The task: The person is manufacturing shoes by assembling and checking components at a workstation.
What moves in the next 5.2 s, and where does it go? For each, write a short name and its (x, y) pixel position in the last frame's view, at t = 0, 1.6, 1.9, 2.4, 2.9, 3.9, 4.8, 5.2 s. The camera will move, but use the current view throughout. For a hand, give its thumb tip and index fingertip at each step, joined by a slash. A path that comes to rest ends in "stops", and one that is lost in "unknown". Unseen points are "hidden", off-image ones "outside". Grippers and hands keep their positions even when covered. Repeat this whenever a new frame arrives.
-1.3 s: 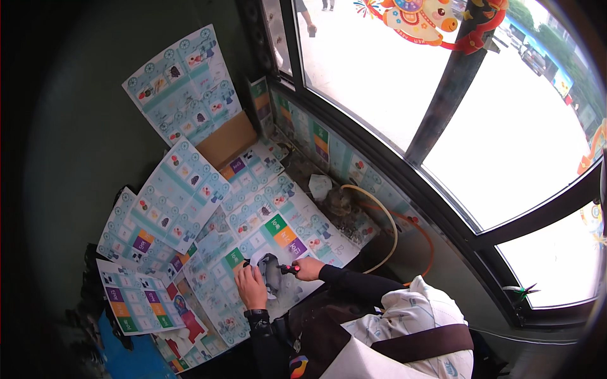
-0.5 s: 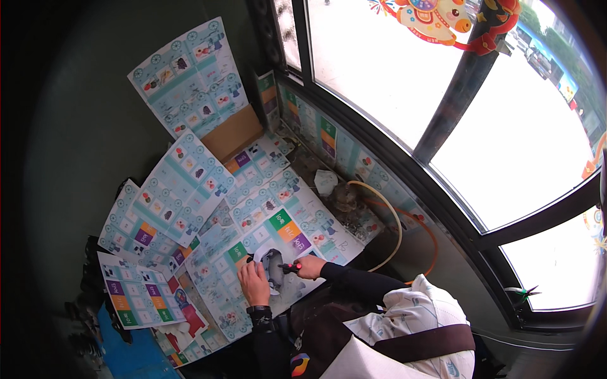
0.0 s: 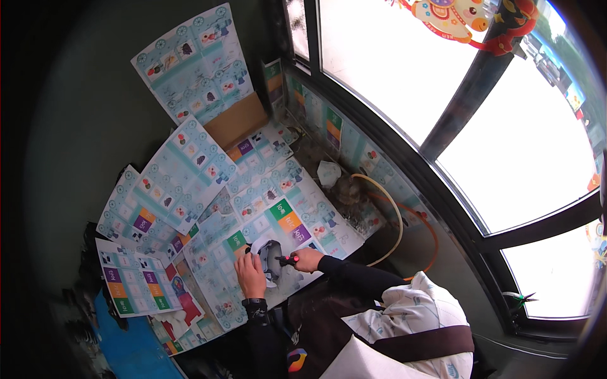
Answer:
black and grey shoe upper: (268, 260) (211, 326) (211, 326) (243, 276) (238, 269) (251, 258) (251, 266) (247, 266)
black and red spray gun with hose: (287, 261) (303, 255) (293, 262) (296, 260) (285, 260) (288, 257) (281, 263) (280, 265)
left hand: (257, 255)/(251, 253) (234, 373)/(252, 377) (295, 330)/(298, 335) (271, 259)/(261, 249) (259, 260)/(254, 261) (264, 252)/(256, 253) (257, 266)/(249, 265) (258, 268)/(249, 267)
right hand: (296, 262)/(295, 261) (312, 258)/(306, 256) (307, 260)/(303, 257) (307, 258)/(304, 259) (300, 261)/(297, 257) (301, 257)/(299, 253) (294, 263)/(291, 260) (295, 265)/(291, 261)

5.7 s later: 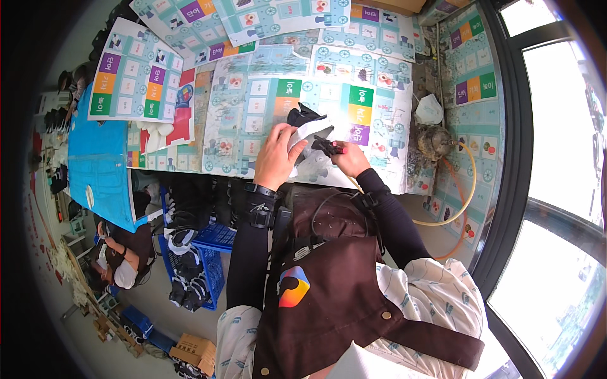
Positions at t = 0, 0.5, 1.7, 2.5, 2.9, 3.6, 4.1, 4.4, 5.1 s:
black and grey shoe upper: (308, 133) (310, 132) (316, 116) (200, 211) (141, 191) (110, 162) stops
black and red spray gun with hose: (327, 147) (324, 157) (337, 145) (366, 144) (378, 143) stops
left hand: (305, 139)/(294, 128) (308, 139)/(296, 127) (326, 118)/(314, 110) (193, 240)/(198, 229) (139, 213)/(141, 204) (287, 232)/(283, 234) (296, 251)/(295, 253) (298, 277)/(302, 281) (297, 265)/(297, 264)
right hand: (334, 155)/(331, 149) (332, 161)/(331, 156) (345, 153)/(345, 149) (355, 139)/(354, 125) (272, 158)/(264, 148) (326, 202)/(328, 197) (346, 214)/(353, 209) (383, 221)/(388, 224) (373, 217)/(375, 218)

